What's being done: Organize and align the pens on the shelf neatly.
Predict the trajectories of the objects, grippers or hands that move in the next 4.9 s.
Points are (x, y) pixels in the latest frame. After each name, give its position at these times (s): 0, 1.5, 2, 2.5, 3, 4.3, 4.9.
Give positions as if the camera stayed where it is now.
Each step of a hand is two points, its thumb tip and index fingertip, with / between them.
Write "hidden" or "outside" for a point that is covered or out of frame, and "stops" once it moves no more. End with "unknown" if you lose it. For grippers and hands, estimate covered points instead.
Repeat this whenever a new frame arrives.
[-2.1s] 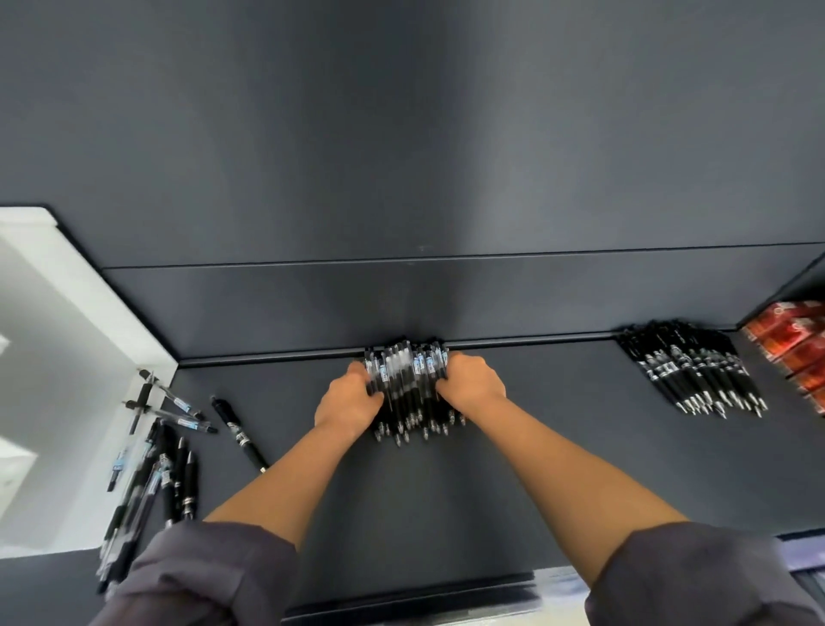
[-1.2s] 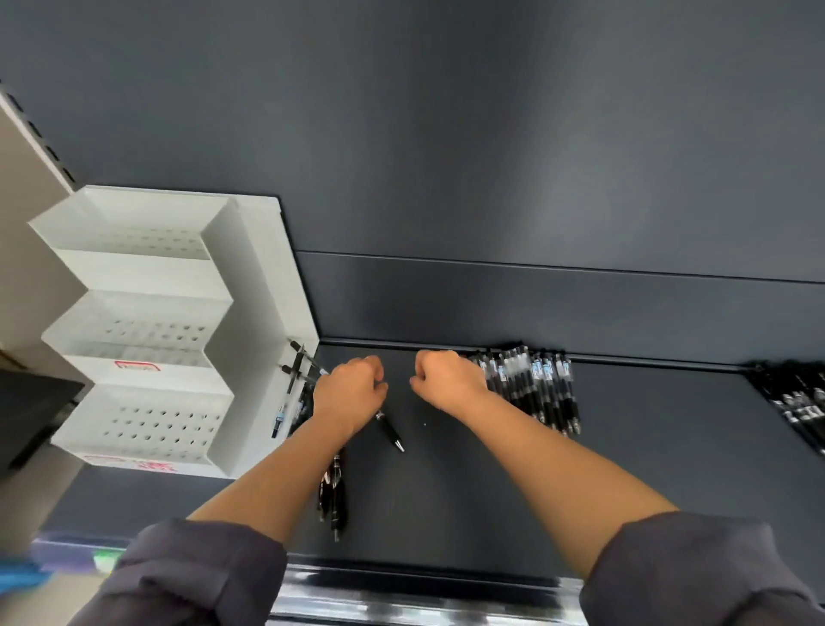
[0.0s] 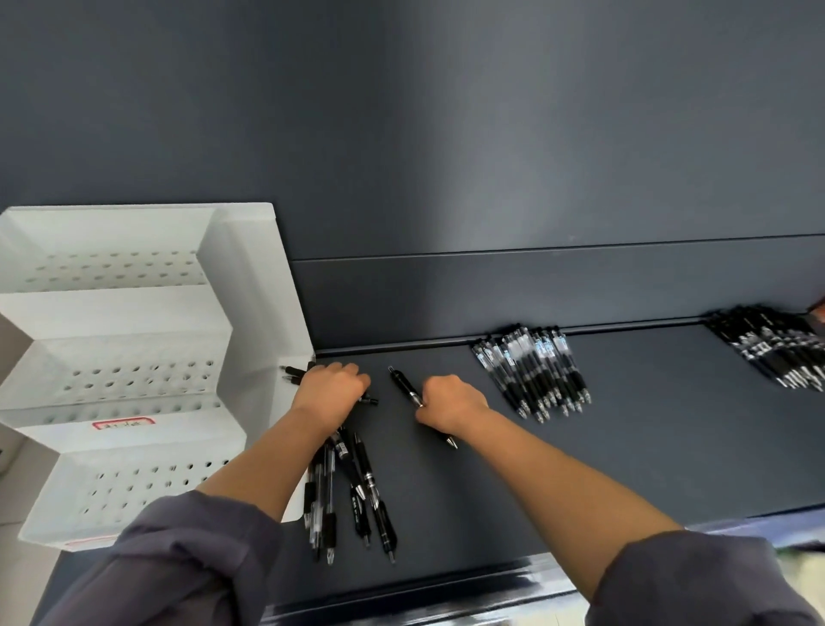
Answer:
black pen with silver band: (423, 408) (614, 353) (623, 350) (735, 330) hidden hidden hidden
small bunch of clear pens: (329, 385) (530, 348) hidden hidden hidden hidden hidden
left hand: (331, 393)/(355, 378) (548, 335)/(540, 337) (554, 333)/(543, 322) (664, 322)/(660, 320) (728, 344)/(720, 341) (350, 540)/(343, 519) (347, 445)/(331, 460)
right hand: (422, 409)/(427, 402) (603, 356)/(603, 359) (618, 356)/(616, 358) (733, 342)/(726, 342) (801, 341)/(790, 336) (415, 477)/(403, 470) (390, 432)/(378, 429)

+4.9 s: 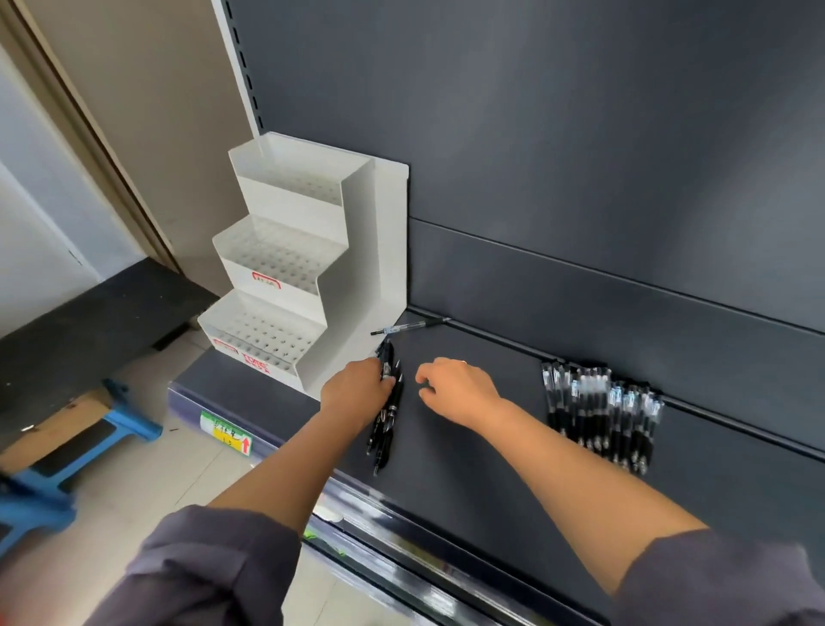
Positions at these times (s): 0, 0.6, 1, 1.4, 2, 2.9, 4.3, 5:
small bunch of black pens: (383, 432) (389, 432) (399, 419) (432, 371) (700, 461) outside hidden hidden
black pen with silver band: hidden (376, 344) (385, 343) (414, 307) (649, 425) outside hidden hidden
left hand: (388, 374)/(373, 380) (369, 363)/(360, 362) (377, 362)/(371, 362) (401, 317)/(398, 314) (641, 433)/(640, 428) outside outside (355, 414)/(357, 417)
right hand: (425, 383)/(419, 379) (405, 394)/(371, 386) (427, 394)/(411, 375) (456, 383)/(457, 385) (692, 469)/(700, 484) outside outside (437, 404)/(434, 399)

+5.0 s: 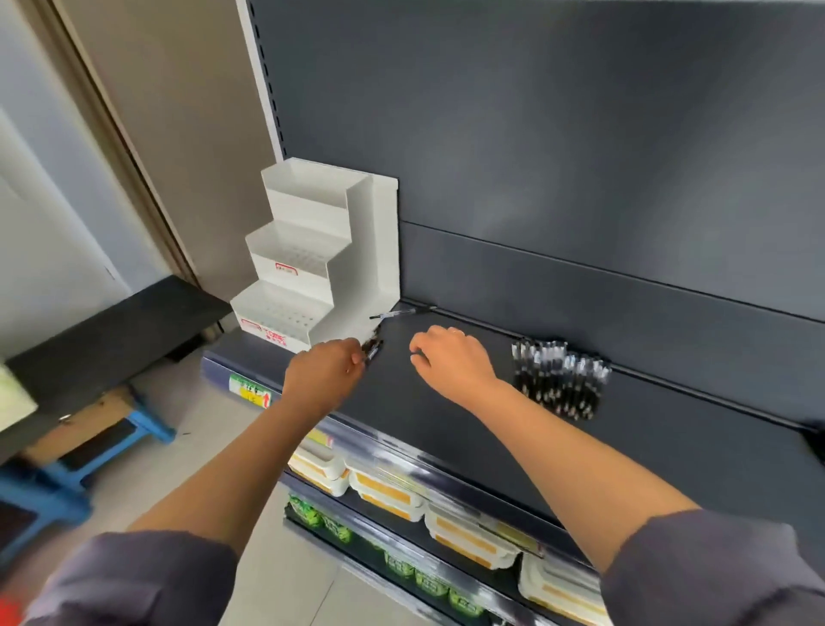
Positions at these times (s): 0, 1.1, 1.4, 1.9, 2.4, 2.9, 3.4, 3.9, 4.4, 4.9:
clear pen with black grip: hidden (386, 347) (376, 363) (392, 363) (424, 312) (408, 325) (427, 331) (467, 329) (563, 346) hidden
clear pen with black grip: hidden (382, 342) (378, 334) (372, 321) (400, 314) (401, 323) (422, 330) (463, 329) (559, 345) hidden
clear pen with black grip: hidden (323, 279) (323, 279) (323, 279) (323, 279) (323, 279) (355, 277) (394, 268) (433, 288) (475, 304)
clear pen with blue label: (401, 312) (401, 312) (401, 312) (401, 312) (401, 312) (401, 312) (401, 312) (422, 308) (453, 328) (469, 344)
left hand: (355, 354)/(356, 360) (381, 366)/(373, 349) (366, 358)/(368, 352) (365, 323)/(364, 311) (395, 306)/(386, 292) (383, 314)/(382, 300) (386, 333)/(380, 334) (416, 323)/(413, 318) (448, 344)/(445, 338) (460, 358)/(461, 352)
right hand: (417, 348)/(416, 349) (403, 344)/(404, 348) (380, 343)/(394, 350) (392, 352)/(395, 353) (426, 321)/(429, 322) (411, 334)/(409, 332) (430, 341)/(431, 342) (469, 345)/(472, 344) (564, 368)/(569, 358) (563, 367)/(579, 375)

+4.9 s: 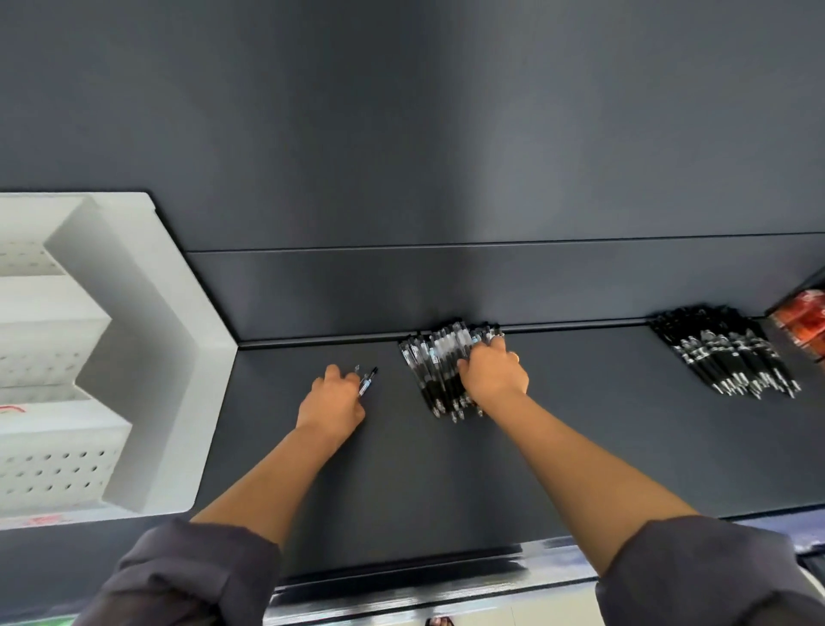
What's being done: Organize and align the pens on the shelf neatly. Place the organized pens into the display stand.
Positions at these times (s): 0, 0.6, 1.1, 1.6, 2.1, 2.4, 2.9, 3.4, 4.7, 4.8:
bundle of clear pens with black grips: (446, 368) (446, 368) (446, 368) (446, 368) (464, 369) (463, 369) (438, 366) (392, 375) (384, 374) (384, 374)
clear pen with black grip: (366, 383) (454, 419) (418, 414) (403, 367) hidden hidden hidden hidden hidden hidden
clear pen with blue label: (355, 374) (375, 401) (398, 430) (488, 329) hidden hidden hidden hidden hidden hidden
clear pen with black grip: hidden hidden hidden hidden hidden hidden hidden hidden (374, 323) (349, 322)
clear pen with black grip: hidden hidden hidden hidden hidden hidden hidden hidden (420, 326) (393, 326)
left hand: (351, 398)/(348, 387) (399, 411)/(397, 410) (395, 389)/(393, 390) (410, 361)/(409, 367) (433, 357)/(424, 351) (437, 364)/(425, 345) (434, 366)/(403, 338) (378, 374)/(354, 341) (377, 342)/(378, 330) (354, 345)/(356, 333)
right hand: (465, 358)/(480, 356) (440, 399)/(401, 370) (424, 390)/(432, 385) (523, 351)/(523, 349) (503, 380)/(501, 363) (495, 375)/(499, 356) (443, 365)/(464, 345) (402, 373)/(413, 354) (411, 334)/(412, 339) (386, 336)/(382, 331)

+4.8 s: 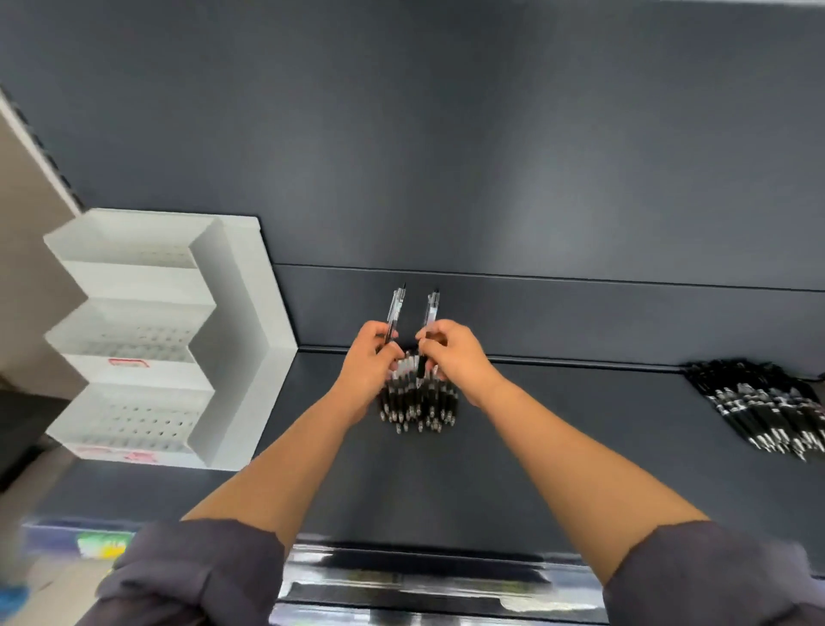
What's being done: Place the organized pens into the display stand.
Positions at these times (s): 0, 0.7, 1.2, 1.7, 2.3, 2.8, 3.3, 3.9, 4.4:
clear pen with black grip: (392, 327) (77, 278) (76, 262) (93, 280) (40, 272) outside outside (57, 260) (76, 264)
clear pen with black grip: (427, 330) (87, 266) outside outside outside outside outside outside (15, 265)
left hand: (394, 347)/(396, 336) (50, 263)/(52, 244) (51, 256)/(47, 244) (74, 277)/(64, 266) (3, 270)/(7, 258) outside outside (36, 260)/(26, 246) (50, 258)/(45, 245)
right hand: (421, 343)/(419, 338) (130, 254)/(125, 244) (107, 271)/(91, 268) (94, 308)/(94, 311) (67, 369)/(53, 373) (14, 435)/(24, 427) (73, 328)/(75, 313) (90, 253)/(86, 253) (68, 239)/(91, 249)

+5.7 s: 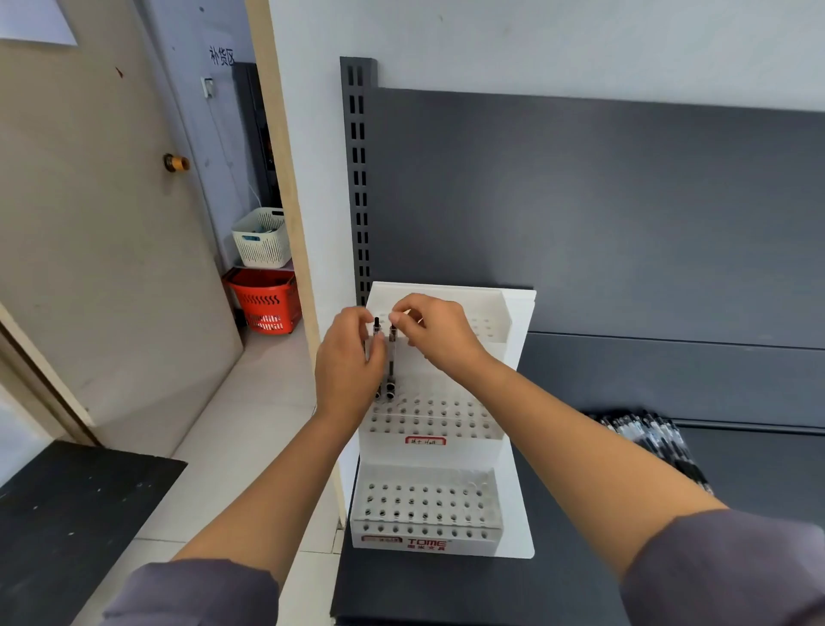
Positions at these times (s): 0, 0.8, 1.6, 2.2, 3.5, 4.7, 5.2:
clear pen with black grip: hidden hidden hidden hidden (590, 487) (409, 325) (340, 340)
clear pen with black grip: hidden hidden hidden (626, 446) (641, 458) (487, 349) hidden
left hand: (378, 330)/(371, 320) (637, 362)/(640, 354) (601, 449)/(579, 426) (603, 426)/(577, 418) (588, 451)/(576, 446) (414, 307)/(410, 300) (346, 320)/(344, 311)
right hand: (393, 311)/(392, 315) (638, 347)/(624, 348) (605, 422)/(605, 414) (605, 410)/(616, 415) (629, 417)/(634, 422) (432, 290)/(429, 300) (360, 315)/(374, 317)

